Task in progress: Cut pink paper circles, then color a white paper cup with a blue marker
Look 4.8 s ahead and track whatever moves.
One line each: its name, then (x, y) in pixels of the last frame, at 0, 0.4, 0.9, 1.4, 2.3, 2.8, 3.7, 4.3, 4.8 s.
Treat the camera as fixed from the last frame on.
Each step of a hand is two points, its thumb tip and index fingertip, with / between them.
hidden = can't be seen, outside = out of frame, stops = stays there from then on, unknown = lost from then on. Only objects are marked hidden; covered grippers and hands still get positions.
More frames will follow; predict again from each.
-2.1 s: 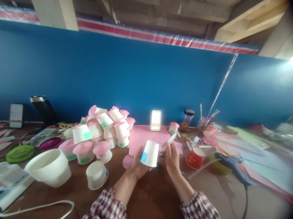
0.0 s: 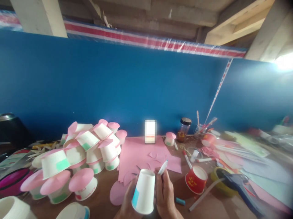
right hand: (158, 180)/(159, 170) (157, 182)/(163, 170) (158, 179)/(157, 170) (158, 178)/(157, 171) (159, 177)/(157, 177) stops

